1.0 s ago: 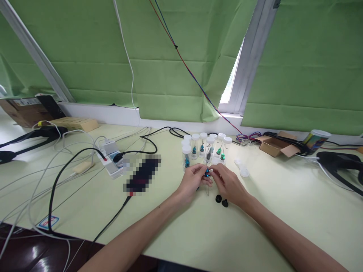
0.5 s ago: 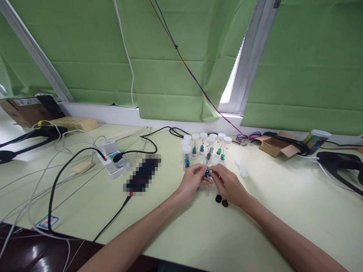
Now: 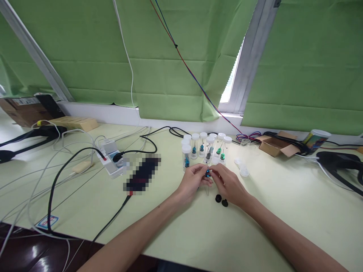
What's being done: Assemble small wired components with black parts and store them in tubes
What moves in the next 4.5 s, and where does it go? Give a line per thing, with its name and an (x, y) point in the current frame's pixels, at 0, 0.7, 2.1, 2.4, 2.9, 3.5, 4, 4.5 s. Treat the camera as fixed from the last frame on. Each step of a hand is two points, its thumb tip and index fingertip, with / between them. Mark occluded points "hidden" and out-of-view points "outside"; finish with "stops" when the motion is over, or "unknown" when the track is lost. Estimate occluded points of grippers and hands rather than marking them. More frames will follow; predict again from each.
thin cotton swab: hidden hidden hidden hidden (221, 190) (215, 183) (213, 172) (216, 171)
right hand: (214, 174)/(207, 172) (214, 175)/(208, 173) (220, 168)/(221, 173) (223, 180)/(229, 185) (225, 181)/(227, 186) (220, 174)/(221, 179) (220, 168)/(217, 171) (223, 167)/(220, 170)

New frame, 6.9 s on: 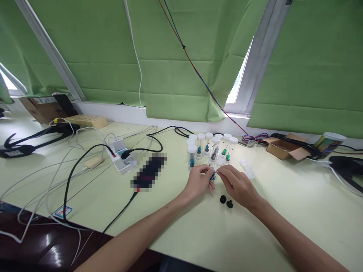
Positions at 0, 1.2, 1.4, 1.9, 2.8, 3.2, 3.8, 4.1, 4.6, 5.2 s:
blue-hub dispensing needle: (213, 178) (215, 175) (213, 170) (211, 166) (208, 163) (209, 164) (211, 165) (210, 166) (211, 166) (212, 169)
thin cotton swab: (216, 172) (217, 169) (218, 169) (217, 169) (218, 167) stops
left hand: (217, 167)/(215, 176) (218, 167)/(220, 173) (219, 171)/(219, 170) (216, 167)/(215, 165) (214, 165)/(212, 163) (215, 166)/(215, 160) (215, 167)/(217, 164) (216, 167)/(218, 164) (217, 168)/(219, 165) (219, 171)/(220, 168)
right hand: (223, 175)/(216, 175) (223, 174)/(215, 170) (223, 173)/(216, 168) (223, 174)/(219, 173) (225, 171)/(223, 171) (227, 170)/(223, 170) (228, 169)/(224, 171) (228, 169)/(225, 172) (227, 169)/(227, 175) (224, 165)/(232, 176)

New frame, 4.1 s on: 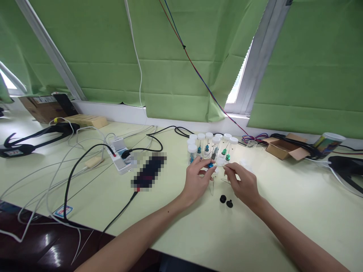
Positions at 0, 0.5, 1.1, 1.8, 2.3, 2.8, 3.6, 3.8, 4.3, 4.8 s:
right hand: (228, 169)/(225, 172) (227, 168)/(227, 175) (224, 164)/(232, 176) (226, 162)/(225, 167) (226, 164)/(223, 162) (227, 162)/(228, 169) (227, 160)/(230, 171) (228, 161)/(224, 162) (226, 163)/(224, 164) (226, 163)/(229, 172)

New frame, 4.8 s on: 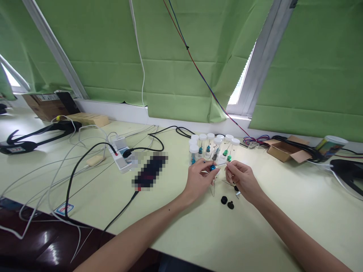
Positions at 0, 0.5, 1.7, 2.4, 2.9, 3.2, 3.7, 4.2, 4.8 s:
right hand: (228, 163)/(230, 173) (229, 163)/(232, 173) (229, 164)/(227, 170) (228, 162)/(230, 174) (226, 165)/(225, 165) (227, 164)/(228, 171) (226, 164)/(231, 174) (226, 166)/(223, 163) (228, 163)/(229, 171)

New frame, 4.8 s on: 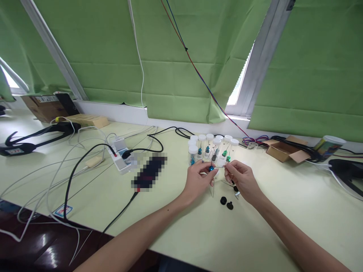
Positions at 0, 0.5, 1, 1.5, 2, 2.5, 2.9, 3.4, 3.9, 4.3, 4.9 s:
right hand: (227, 164)/(228, 172) (228, 163)/(232, 175) (228, 164)/(225, 163) (227, 165)/(227, 168) (227, 164)/(232, 176) (228, 164)/(229, 172) (226, 166)/(223, 164) (228, 163)/(227, 171) (227, 164)/(236, 177) (227, 164)/(224, 164) (227, 164)/(228, 173)

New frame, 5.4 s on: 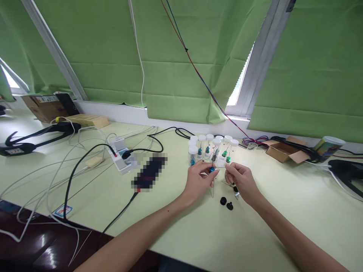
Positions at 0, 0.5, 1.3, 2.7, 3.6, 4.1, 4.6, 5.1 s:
thin cotton swab: (221, 168) (222, 168) (219, 166) (224, 171) (221, 175) (217, 187) stops
left hand: (219, 171)/(218, 170) (220, 172)/(219, 170) (217, 169)/(216, 168) (222, 174)/(222, 174) (216, 166)/(211, 164) (217, 168)/(211, 163) (218, 170)/(216, 165) (217, 170)/(216, 172)
right hand: (226, 164)/(233, 178) (226, 165)/(233, 177) (226, 165)/(223, 166) (228, 163)/(230, 173) (225, 167)/(232, 178) (219, 176)/(228, 187) (225, 169)/(225, 174) (230, 169)/(236, 178)

